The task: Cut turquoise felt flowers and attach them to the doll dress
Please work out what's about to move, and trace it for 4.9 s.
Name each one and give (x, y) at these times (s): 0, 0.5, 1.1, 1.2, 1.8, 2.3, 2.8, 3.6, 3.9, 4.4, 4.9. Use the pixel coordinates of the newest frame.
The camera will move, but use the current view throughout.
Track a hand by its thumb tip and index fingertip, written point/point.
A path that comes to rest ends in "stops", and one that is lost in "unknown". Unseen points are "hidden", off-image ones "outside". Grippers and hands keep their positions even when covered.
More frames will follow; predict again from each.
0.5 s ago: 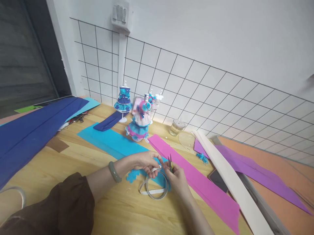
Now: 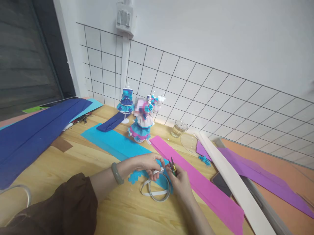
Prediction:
small yellow-handled thread snips: (173, 167) (174, 164) (173, 172) (172, 172) (173, 172) (172, 172) (170, 171) (168, 173) (166, 170) (170, 167) (169, 168)
left hand: (163, 172)/(166, 169) (163, 171)/(166, 167) (163, 170)/(166, 167) (164, 171)/(166, 167) (164, 171)/(166, 167) (166, 174)/(168, 169) (167, 174)/(168, 170) (161, 173)/(165, 157) (161, 176)/(165, 152) stops
right hand: (166, 166)/(165, 170) (170, 164)/(166, 165) (173, 171)/(174, 184) (172, 171)/(172, 184) (174, 169)/(174, 184) (173, 169)/(172, 184) (171, 169)/(174, 184) (169, 171)/(171, 182) (168, 171)/(170, 180) (172, 168)/(173, 174) (165, 176)/(165, 177)

